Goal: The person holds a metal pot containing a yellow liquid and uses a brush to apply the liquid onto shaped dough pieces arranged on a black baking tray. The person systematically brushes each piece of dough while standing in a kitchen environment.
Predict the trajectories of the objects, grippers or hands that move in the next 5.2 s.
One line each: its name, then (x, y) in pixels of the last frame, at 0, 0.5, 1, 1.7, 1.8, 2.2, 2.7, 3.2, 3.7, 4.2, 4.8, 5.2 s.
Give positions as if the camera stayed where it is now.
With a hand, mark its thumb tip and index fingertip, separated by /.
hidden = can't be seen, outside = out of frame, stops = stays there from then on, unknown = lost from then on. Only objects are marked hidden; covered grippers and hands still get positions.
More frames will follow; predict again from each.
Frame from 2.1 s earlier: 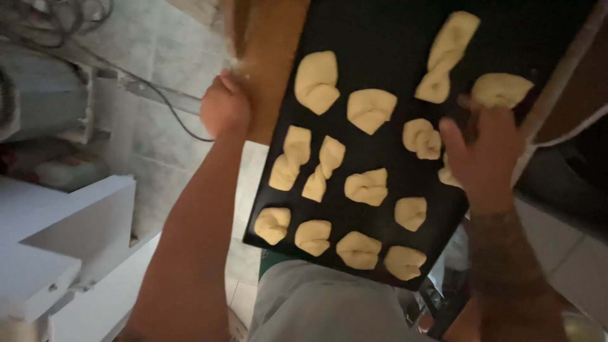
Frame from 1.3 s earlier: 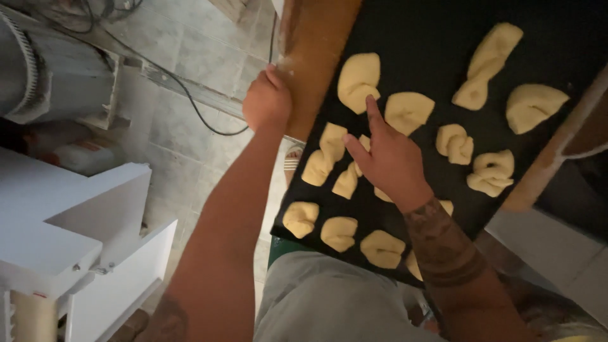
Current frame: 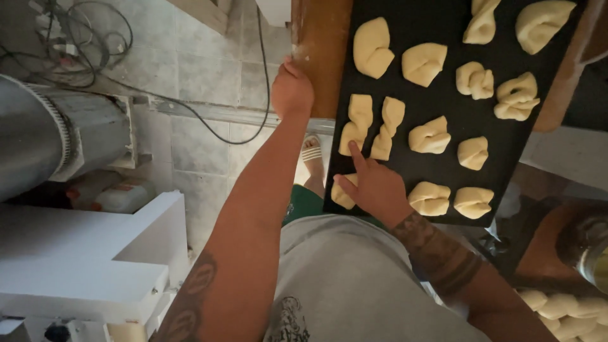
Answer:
right hand: (338, 179)/(352, 143) (361, 152)/(373, 128) (344, 138)/(363, 106) (437, 166)/(436, 148) (440, 174)/(442, 159) (373, 181)/(384, 149) (367, 182)/(383, 151) (383, 151)/(402, 119) (370, 137)/(390, 112) (378, 126)/(390, 110) (398, 107)/(413, 115) (429, 87)/(439, 91)

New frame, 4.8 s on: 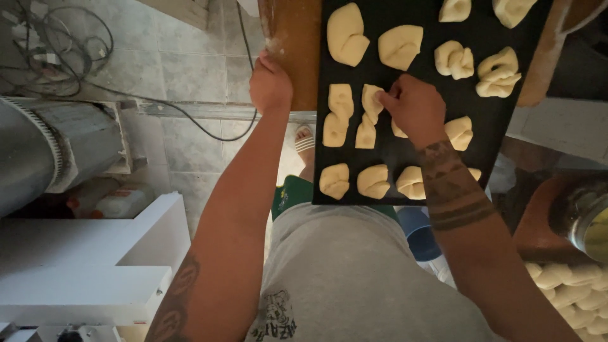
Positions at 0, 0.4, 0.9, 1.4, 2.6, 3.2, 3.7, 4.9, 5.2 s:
metal pot of yellow custard: (591, 224) (591, 224) (591, 224) (591, 224) (591, 224) (591, 224) outside (595, 243) (525, 239)
blue-handled spoon: hidden hidden hidden outside (587, 288) outside outside outside (555, 227)
left hand: (262, 56)/(272, 62) (261, 55)/(270, 58) (260, 64)/(258, 72) (305, 55)/(297, 47) (515, 219)/(525, 211) (539, 235)/(544, 224) outside (514, 250)/(521, 193) (439, 265)/(426, 212)
right hand: (380, 95)/(395, 102) (409, 73)/(420, 76) (460, 175)/(464, 177) (527, 250)/(522, 249) (581, 278)/(581, 284) outside outside outside (564, 225)/(549, 213)

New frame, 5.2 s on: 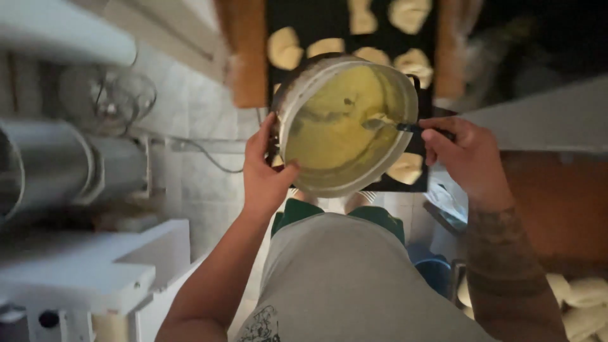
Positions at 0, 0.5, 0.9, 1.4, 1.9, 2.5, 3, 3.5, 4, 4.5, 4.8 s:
metal pot of yellow custard: (346, 125) (268, 122) (249, 117) (243, 121) (239, 123) (235, 122) (233, 120) (230, 126) (230, 129) (223, 135) (224, 135)
blue-handled spoon: (401, 126) (312, 103) (293, 112) (291, 112) (284, 103) (280, 93) (286, 74) (313, 26) (304, 18) (287, 15) (286, 12)
left hand: (292, 165)/(271, 116) (246, 168)/(209, 129) (237, 160)/(195, 135) (234, 159)/(193, 147) (228, 165)/(198, 162) (220, 161)/(197, 161) (217, 157)/(196, 158) (214, 164)/(193, 167) (214, 169)/(193, 169) (203, 175)/(190, 172) (203, 176)/(191, 173)
right hand: (425, 131)/(421, 128) (333, 82)/(340, 90) (310, 81)/(317, 88) (308, 77)/(315, 92) (303, 69)/(309, 86) (304, 63)/(306, 77) (314, 43)/(313, 59) (345, 4)/(341, 18) (335, 7)/(330, 16) (311, 10)/(311, 13) (308, 7)/(308, 10)

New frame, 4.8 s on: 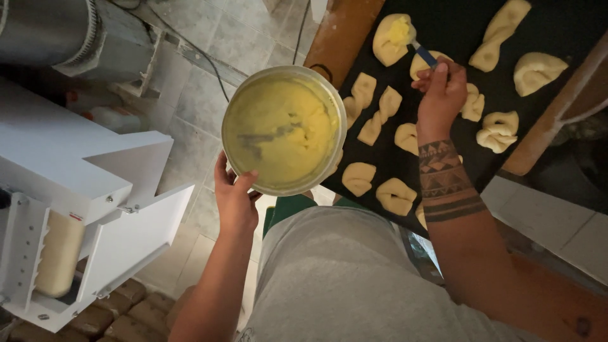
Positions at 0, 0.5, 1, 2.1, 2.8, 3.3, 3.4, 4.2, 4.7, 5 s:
metal pot of yellow custard: (284, 130) (284, 130) (283, 128) (285, 125) (287, 122) (284, 119) (286, 119) (293, 120) (294, 120) (286, 118)
blue-handled spoon: (420, 50) (418, 49) (427, 59) (440, 47) (428, 56) (440, 52) (403, 78) (339, 125) (334, 132) (342, 130)
left hand: (254, 174)/(228, 151) (254, 172)/(229, 149) (257, 171)/(223, 149) (254, 169)/(228, 146) (258, 164)/(225, 141) (249, 165)/(225, 138) (252, 165)/(225, 137) (266, 164)/(227, 128) (274, 164)/(230, 129) (263, 160)/(221, 133)
right hand: (446, 65)/(437, 62) (444, 65)/(436, 61) (452, 75)/(444, 72) (470, 60)/(459, 57) (457, 68)/(449, 66) (471, 67)/(460, 66) (437, 88)/(426, 86) (368, 117)/(361, 121) (363, 121)/(357, 124) (375, 120)/(366, 123)

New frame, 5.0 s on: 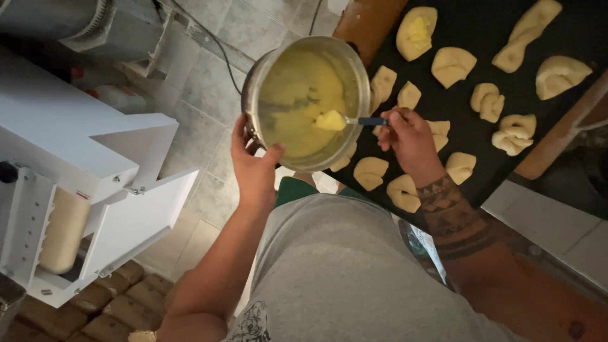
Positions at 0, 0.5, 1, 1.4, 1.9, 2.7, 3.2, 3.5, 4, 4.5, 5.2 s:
metal pot of yellow custard: (307, 105) (281, 101) (282, 102) (285, 104) (289, 105) (291, 102) (284, 99) (283, 101) (281, 102) (295, 102) (319, 107)
blue-handled spoon: (359, 121) (415, 97) (420, 87) (418, 87) (420, 89) (421, 84) (399, 115) (385, 119) (383, 123) (406, 105) (351, 130)
left hand: (281, 146)/(239, 116) (263, 144)/(220, 121) (261, 145)/(221, 122) (264, 146)/(224, 122) (268, 146)/(228, 121) (267, 143)/(229, 118) (261, 144)/(223, 120) (258, 143)/(221, 120) (255, 145)/(218, 123) (264, 149)/(228, 117) (291, 154)/(253, 109)
right hand: (394, 112)/(385, 116) (453, 97)/(443, 100) (453, 86)/(444, 88) (453, 83)/(443, 87) (450, 86)/(442, 89) (456, 89)/(446, 91) (433, 118)/(424, 119) (407, 133)/(404, 127) (401, 138)/(397, 138) (448, 118)/(435, 113) (385, 123)/(375, 127)

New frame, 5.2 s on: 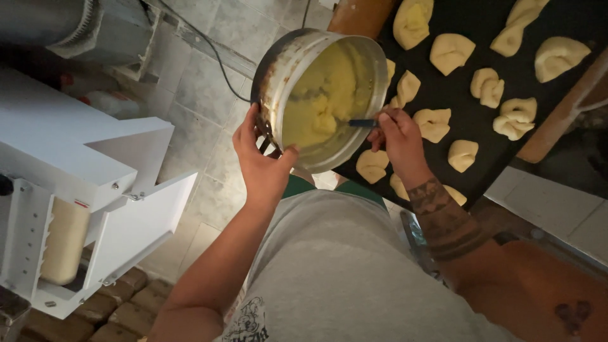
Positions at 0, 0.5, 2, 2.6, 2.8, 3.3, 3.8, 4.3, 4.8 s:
metal pot of yellow custard: (320, 101) (304, 98) (293, 89) (294, 86) (296, 86) (296, 85) (306, 88) (319, 99) (310, 96)
blue-handled spoon: (351, 123) (368, 123) (439, 101) (429, 124) (417, 129) (408, 132) (398, 117) (364, 116) (382, 127)
left hand: (294, 150)/(253, 106) (276, 143)/(235, 111) (270, 134)/(228, 107) (270, 133)/(229, 105) (271, 131)/(230, 104) (269, 131)/(229, 102) (272, 132)/(237, 95) (283, 144)/(250, 92) (278, 137)/(241, 88)
right hand: (386, 114)/(376, 119) (406, 117)/(398, 119) (475, 108)/(465, 108) (467, 128)/(454, 130) (447, 137)/(440, 139) (422, 150)/(421, 146) (440, 128)/(427, 128) (396, 120)/(386, 120) (418, 135)/(408, 136)

